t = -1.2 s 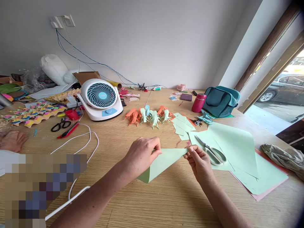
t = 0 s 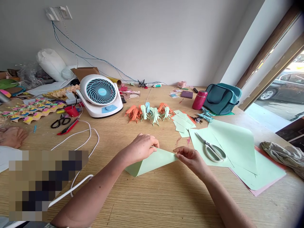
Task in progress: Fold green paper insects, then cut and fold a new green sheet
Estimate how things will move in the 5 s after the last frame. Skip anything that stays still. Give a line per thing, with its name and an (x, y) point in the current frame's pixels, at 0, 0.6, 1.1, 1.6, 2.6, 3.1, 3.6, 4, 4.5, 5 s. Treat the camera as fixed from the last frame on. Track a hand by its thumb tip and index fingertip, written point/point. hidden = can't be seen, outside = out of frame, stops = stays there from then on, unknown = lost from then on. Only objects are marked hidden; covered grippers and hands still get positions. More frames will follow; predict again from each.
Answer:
folded light green paper sheet: (151, 162) (153, 167) (152, 166) (150, 168) (155, 170) (147, 159) (146, 161) (145, 161) stops
left hand: (156, 149)/(157, 152) (160, 154)/(160, 156) (155, 154)/(153, 155) (155, 156)/(155, 157) (161, 158)/(161, 161) (164, 177)/(163, 169) (166, 188)/(163, 169) (169, 197)/(166, 168) (170, 204)/(167, 170) (170, 206)/(169, 171)
right hand: (175, 154)/(174, 154) (172, 159)/(174, 163) (172, 160)/(175, 164) (174, 163)/(174, 166) (173, 165)/(161, 161) (173, 165)/(160, 160) (171, 164)/(160, 161) (169, 165)/(161, 161) (170, 170)/(161, 163) (173, 179)/(165, 169)

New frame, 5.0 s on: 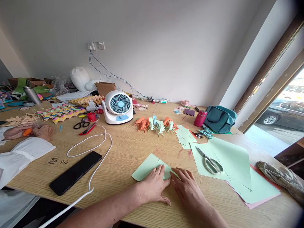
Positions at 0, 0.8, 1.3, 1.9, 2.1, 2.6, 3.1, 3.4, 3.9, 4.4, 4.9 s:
left hand: (172, 207)/(172, 176) (170, 207)/(173, 176) (171, 206)/(174, 176) (170, 206)/(171, 176) (170, 208)/(171, 177) (171, 210)/(172, 175) (171, 210)/(172, 175) (172, 209)/(173, 176) (170, 210)/(172, 177) (171, 211)/(173, 178) (172, 215)/(171, 180)
right hand: (175, 182)/(169, 173) (175, 196)/(171, 178) (172, 193)/(175, 179) (171, 192)/(168, 175) (170, 193)/(168, 175) (168, 193)/(171, 175) (165, 192)/(174, 174) (171, 191)/(181, 173) (169, 169)/(161, 158) (165, 166)/(156, 160) (166, 167)/(156, 160)

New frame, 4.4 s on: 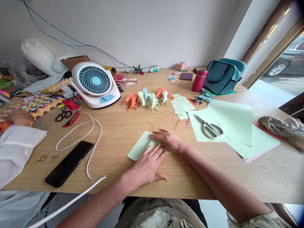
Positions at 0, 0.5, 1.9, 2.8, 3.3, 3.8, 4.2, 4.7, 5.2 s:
left hand: (169, 180)/(169, 151) (169, 184)/(167, 153) (175, 178)/(170, 153) (174, 178)/(165, 151) (175, 179)/(163, 153) (167, 182)/(156, 155) (162, 186)/(151, 158) (160, 183)/(152, 158) (160, 182)/(152, 158)
right hand: (161, 141)/(150, 137) (162, 142)/(150, 137) (159, 142)/(149, 138) (159, 141)/(149, 138) (160, 141)/(149, 138) (160, 141)/(149, 138) (160, 141)/(149, 138) (152, 149)/(146, 139) (150, 151)/(147, 137)

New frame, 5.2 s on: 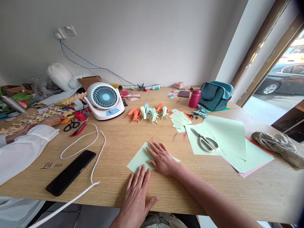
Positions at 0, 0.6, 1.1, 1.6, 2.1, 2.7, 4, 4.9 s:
folded light green paper sheet: (147, 158) (149, 157) (147, 154) (146, 155) (147, 157) (146, 157) (146, 153) (149, 191)
left hand: (157, 196)/(151, 169) (152, 194)/(149, 168) (161, 161)/(161, 150) (165, 160)/(163, 145) (168, 163)/(165, 145) (165, 163)/(166, 149) (152, 186)/(154, 161) (134, 208)/(139, 207)
right hand: (149, 162)/(146, 149) (174, 146)/(173, 136) (170, 144)/(168, 134) (169, 145)/(165, 137) (170, 148)/(168, 139) (169, 144)/(166, 137) (166, 182)/(160, 163) (179, 220)/(169, 214)

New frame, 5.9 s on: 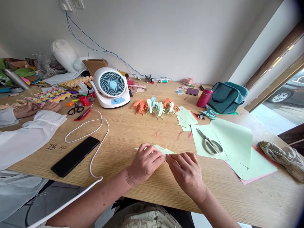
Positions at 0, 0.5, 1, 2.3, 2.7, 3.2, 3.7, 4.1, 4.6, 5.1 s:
folded light green paper sheet: (161, 150) (166, 148) (160, 132) (174, 143) (174, 161) (174, 159) (160, 139) (160, 150) (160, 151) (162, 150)
left hand: (162, 159)/(165, 159) (152, 147)/(155, 148) (146, 126)/(146, 128) (156, 121)/(159, 115) (167, 143)/(170, 140) (164, 147)/(167, 148) (153, 138)/(154, 136) (154, 145)/(161, 145) (148, 160)/(162, 145) (147, 163)/(153, 153)
right hand: (172, 162)/(167, 157) (189, 155)/(183, 149) (190, 139)/(187, 138) (178, 132)/(177, 138) (170, 142)/(168, 146) (168, 142)/(167, 147) (177, 150)/(174, 135) (174, 162)/(162, 149) (173, 162)/(162, 153) (171, 163)/(163, 156)

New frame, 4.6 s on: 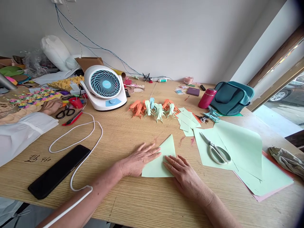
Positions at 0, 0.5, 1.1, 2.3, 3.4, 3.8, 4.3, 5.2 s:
folded light green paper sheet: (160, 161) (163, 161) (165, 160) (165, 155) (167, 153) (167, 155) (168, 154) (168, 158)
left hand: (146, 171)/(163, 154) (145, 178)/(153, 164) (153, 175)/(159, 173) (157, 157)/(155, 157) (161, 171)/(170, 164) (159, 165)/(168, 160) (156, 156)/(164, 151) (161, 166)/(164, 151)
right hand: (175, 175)/(163, 164) (174, 176)/(164, 167) (174, 175)/(165, 167) (176, 161)/(174, 162) (176, 162)/(173, 158) (182, 167)/(176, 155) (181, 161)/(179, 149) (175, 154)/(181, 161)

